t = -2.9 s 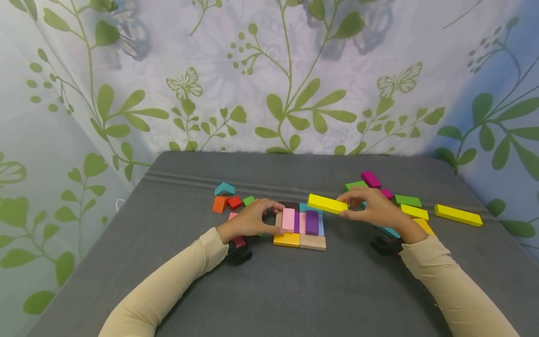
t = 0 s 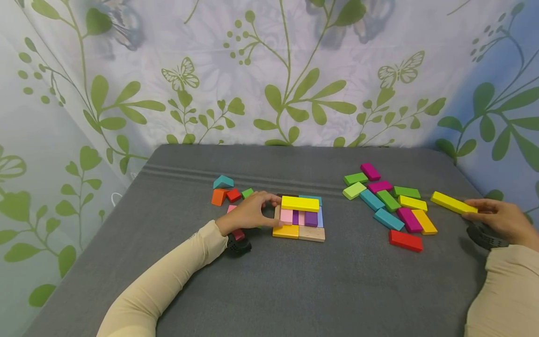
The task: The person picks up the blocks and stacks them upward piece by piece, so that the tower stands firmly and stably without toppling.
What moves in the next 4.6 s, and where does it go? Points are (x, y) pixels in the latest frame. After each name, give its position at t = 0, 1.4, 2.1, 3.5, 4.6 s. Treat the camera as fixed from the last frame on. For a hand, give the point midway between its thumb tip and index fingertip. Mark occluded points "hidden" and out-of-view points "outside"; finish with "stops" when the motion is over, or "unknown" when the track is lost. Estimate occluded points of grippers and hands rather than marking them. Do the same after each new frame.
long yellow block: hidden (372, 179) (333, 193) (300, 215) (301, 214)

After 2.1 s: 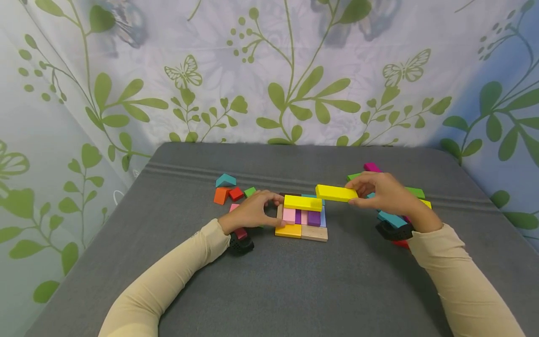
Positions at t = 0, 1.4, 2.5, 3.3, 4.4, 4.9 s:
long yellow block: (337, 193) (303, 214) stops
light green block: (357, 190) (357, 190) (356, 189) (333, 190) (298, 203) (298, 203)
right hand: (352, 197) (320, 222) (359, 189) (341, 192) (306, 203) (355, 179)

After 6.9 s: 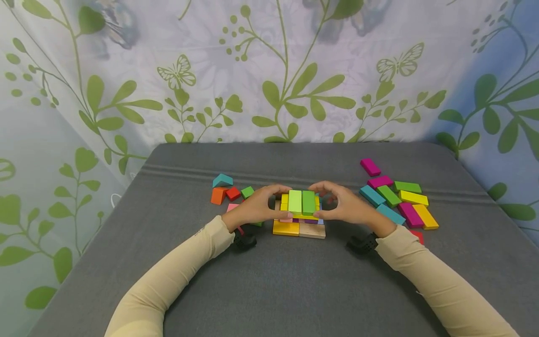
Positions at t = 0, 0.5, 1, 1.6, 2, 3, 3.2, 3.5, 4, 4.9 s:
teal block: (372, 196) (372, 196) (372, 196) (363, 194) (341, 183) (303, 191) stops
right hand: (316, 202) (317, 200) (362, 184) (372, 197) (348, 187) (310, 194) (310, 194) (310, 193) (327, 189) (393, 211)

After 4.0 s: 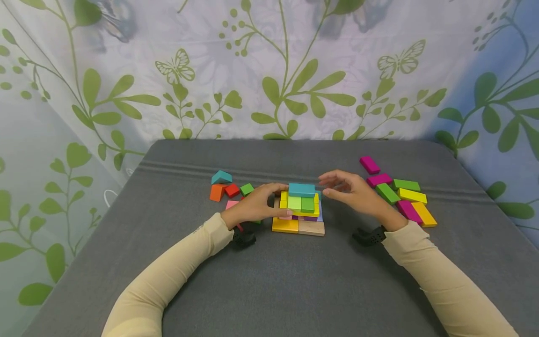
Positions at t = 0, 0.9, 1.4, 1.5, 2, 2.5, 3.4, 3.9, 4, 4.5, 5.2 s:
teal block: (389, 212) (389, 213) (364, 212) (360, 211) (335, 197) (306, 204) (301, 200) stops
green block: (387, 193) (387, 193) (387, 193) (387, 193) (387, 193) (387, 193) (387, 193) (387, 193) (387, 193) (387, 193) (374, 196)
right hand: (327, 187) (393, 209) (373, 213) (370, 213) (348, 202) (320, 210) (316, 198) (321, 195) (324, 192) (382, 182) (383, 197)

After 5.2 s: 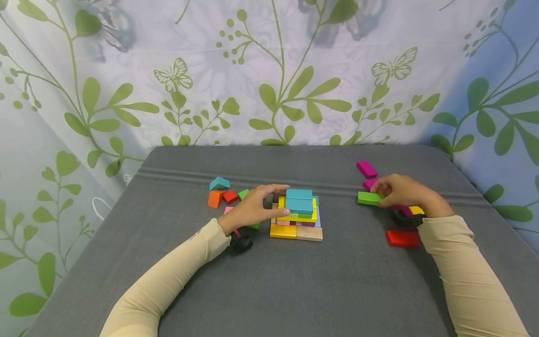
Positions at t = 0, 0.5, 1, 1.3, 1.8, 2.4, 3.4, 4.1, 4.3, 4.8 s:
green block: (370, 198) (331, 184) (303, 190) stops
red rectangular block: (403, 239) (403, 239) (403, 239) (403, 239) (403, 239) (403, 239) (402, 237) (364, 218) (353, 214) (328, 206)
right hand: (381, 201) (342, 185) (316, 191) (311, 192) (312, 192) (338, 197) (412, 241) (372, 221) (360, 217) (338, 210)

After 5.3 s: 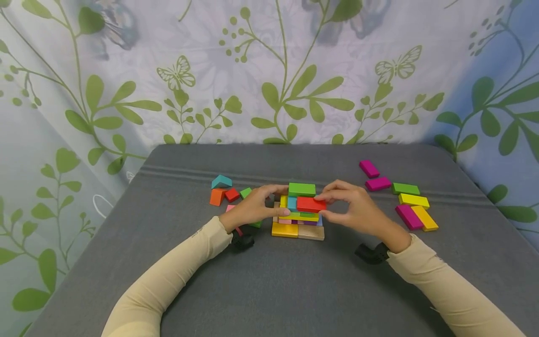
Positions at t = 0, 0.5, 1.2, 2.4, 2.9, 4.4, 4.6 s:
magenta block: (378, 183) (378, 183) hidden (349, 174) (320, 175) (303, 185) (303, 185)
right hand: (324, 209) (315, 205) (354, 176) (359, 178) (332, 178) (357, 164) (374, 164)

